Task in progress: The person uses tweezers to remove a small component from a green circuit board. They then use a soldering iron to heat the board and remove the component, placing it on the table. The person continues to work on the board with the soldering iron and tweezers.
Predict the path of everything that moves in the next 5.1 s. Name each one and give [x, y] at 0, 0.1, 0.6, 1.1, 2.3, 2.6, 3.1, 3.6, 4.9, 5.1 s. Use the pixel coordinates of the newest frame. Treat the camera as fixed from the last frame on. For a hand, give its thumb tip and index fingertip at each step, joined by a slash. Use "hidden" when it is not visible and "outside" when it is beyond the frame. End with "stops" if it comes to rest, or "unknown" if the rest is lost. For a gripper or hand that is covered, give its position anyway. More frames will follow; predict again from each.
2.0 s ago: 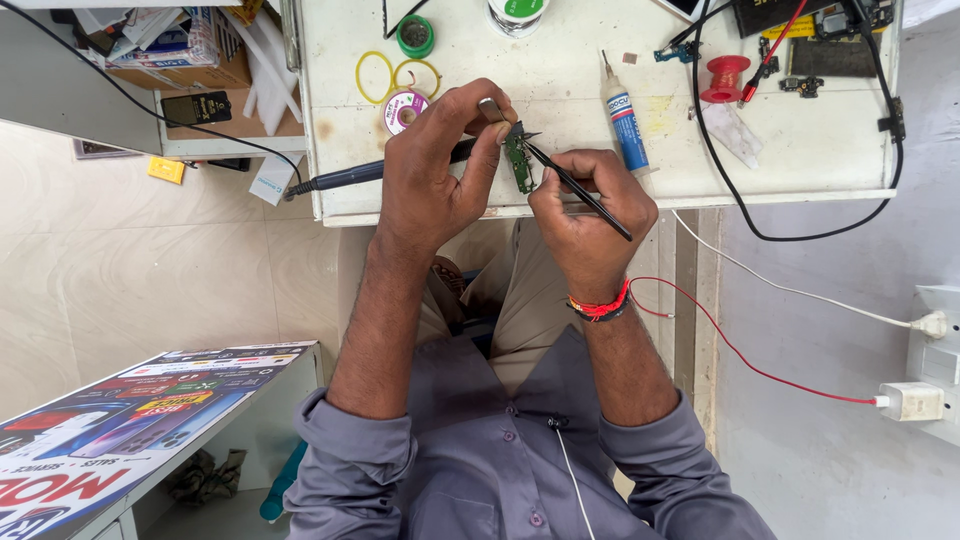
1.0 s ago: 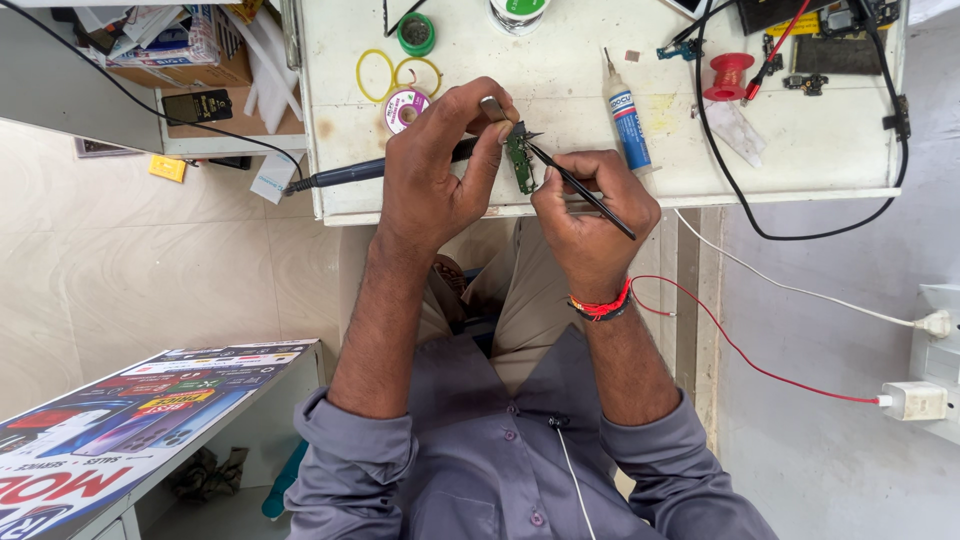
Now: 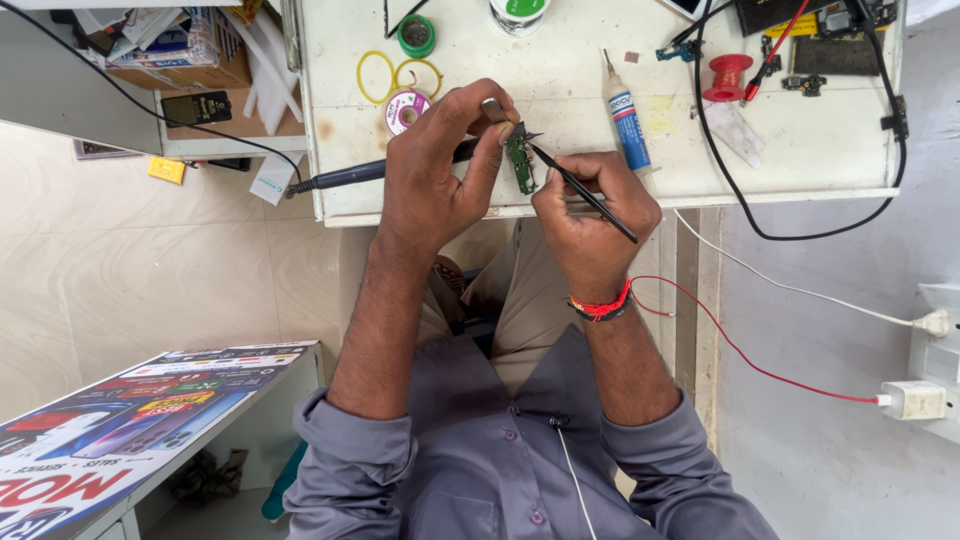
black tweezers: [583, 192] [583, 193] [581, 191] [581, 193] [579, 197] [580, 196] [582, 197] [654, 184] [661, 231] [660, 232]
flux syringe with blue label: [627, 123] [627, 123] [627, 123] [627, 123] [627, 123] [627, 123] [627, 123] [631, 124] [598, 194] [597, 195]
right hand: [553, 173]/[565, 163] [553, 174]/[565, 164] [552, 173]/[563, 166] [551, 172]/[563, 164] [550, 174]/[561, 169] [550, 175]/[562, 170] [555, 177]/[566, 172] [607, 179]/[640, 148] [627, 216]/[637, 206] [628, 214]/[636, 205]

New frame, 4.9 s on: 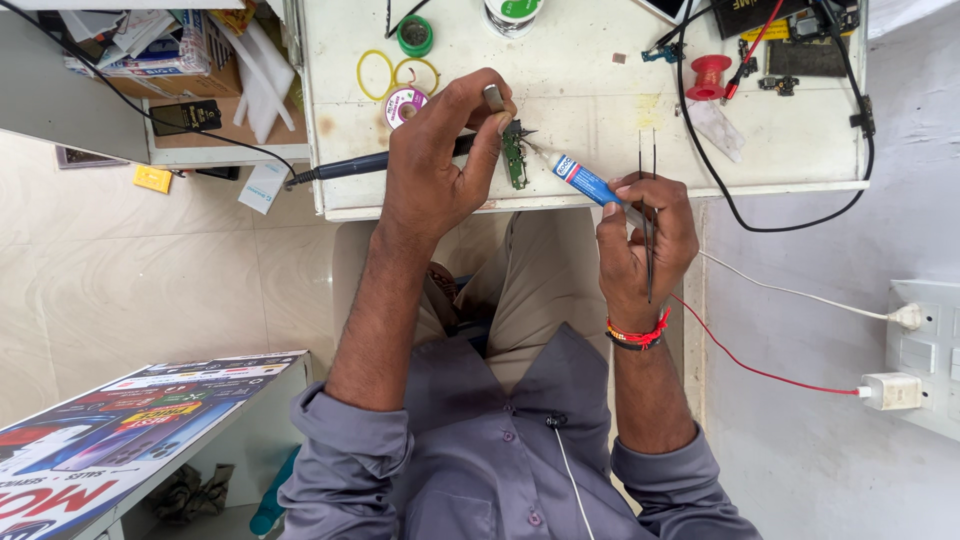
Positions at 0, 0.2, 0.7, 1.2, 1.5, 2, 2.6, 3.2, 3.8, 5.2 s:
black tweezers: [648, 218] [647, 218] [651, 213] [662, 194] [669, 189] [669, 185] [668, 206] [589, 189] [597, 165] [577, 187]
flux syringe with blue label: [588, 183] [587, 184] [589, 182] [594, 174] [597, 173] [596, 170] [626, 144] stops
right hand: [615, 205]/[624, 194] [616, 202]/[624, 194] [620, 199]/[626, 184] [624, 189]/[631, 168] [629, 184]/[637, 163] [628, 179]/[640, 157] [635, 171]/[661, 157] [562, 167]/[577, 149] [563, 150]/[575, 135] [547, 169]/[557, 158]

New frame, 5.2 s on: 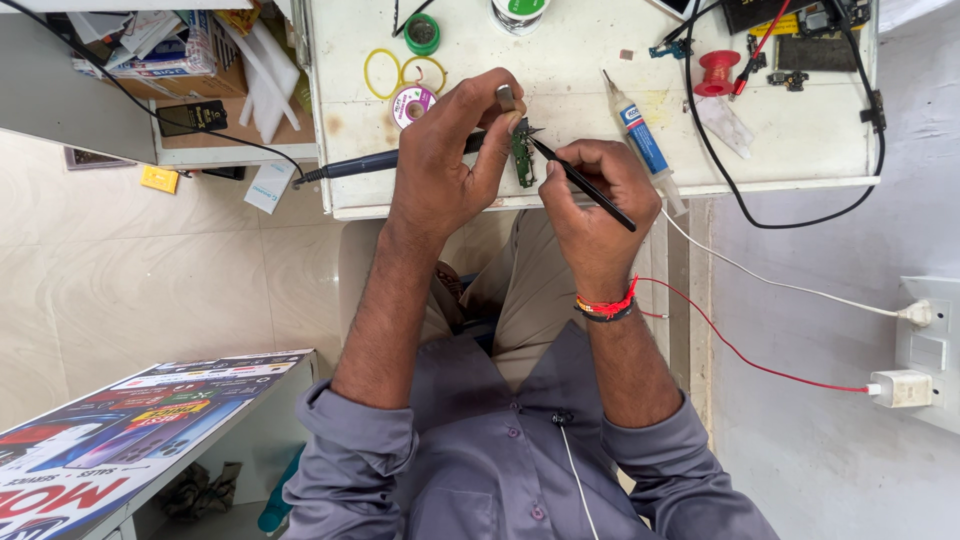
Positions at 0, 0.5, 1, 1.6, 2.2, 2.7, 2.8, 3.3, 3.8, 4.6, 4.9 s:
black tweezers: [583, 183] [581, 184] [582, 183] [581, 184] [581, 184] [582, 184] [582, 184] [577, 186] [572, 189] stops

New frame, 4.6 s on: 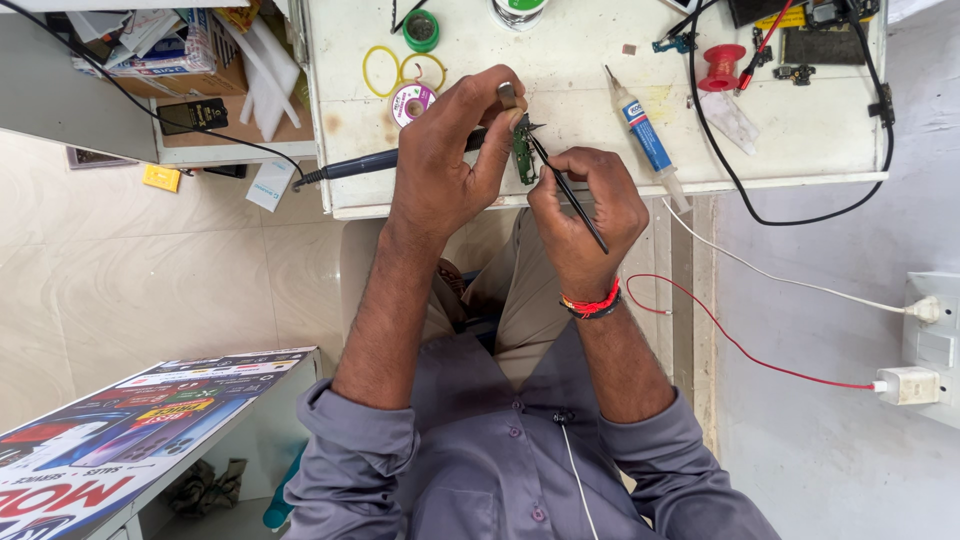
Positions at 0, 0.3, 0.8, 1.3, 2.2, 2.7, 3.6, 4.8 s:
black tweezers: [570, 195] [573, 195] [620, 195] [642, 199] [590, 187] [585, 186] [581, 188] [610, 183]
right hand: [547, 172]/[557, 159] [549, 171]/[561, 159] [589, 177]/[603, 166] [668, 213]/[655, 202] [564, 168]/[575, 156] [557, 167]/[566, 155] [556, 169]/[565, 157] [585, 168]/[599, 148]

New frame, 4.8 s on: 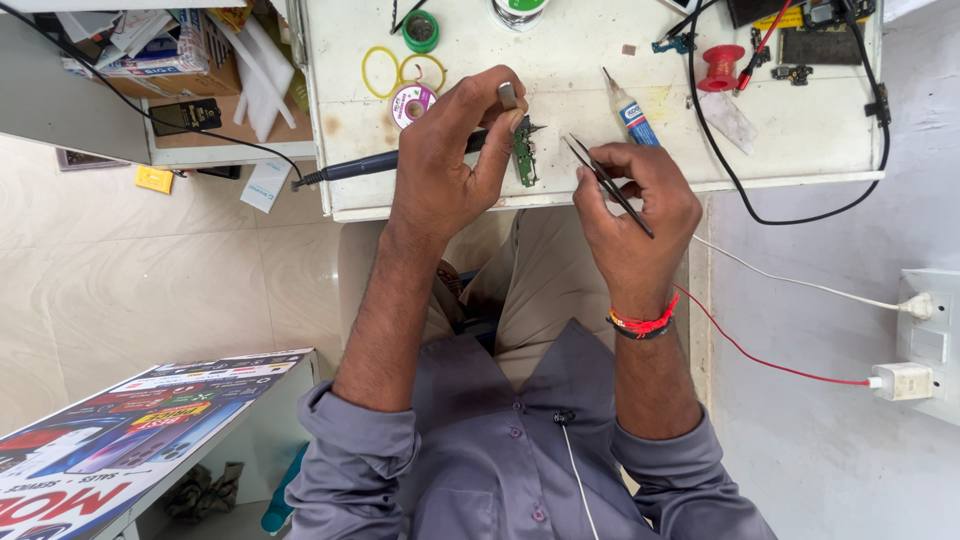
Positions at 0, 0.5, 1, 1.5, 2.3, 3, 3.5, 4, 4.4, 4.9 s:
black tweezers: [609, 185] [611, 190] [633, 198] [655, 195] [638, 248] [586, 184] [580, 190] [581, 189] [587, 191] [592, 191]
right hand: [585, 170]/[598, 150] [591, 167]/[605, 162] [606, 171]/[620, 169] [632, 168]/[626, 170] [605, 225]/[616, 220] [555, 162]/[565, 151] [551, 169]/[557, 157] [548, 168]/[557, 155] [558, 170]/[566, 155] [563, 170]/[573, 157]

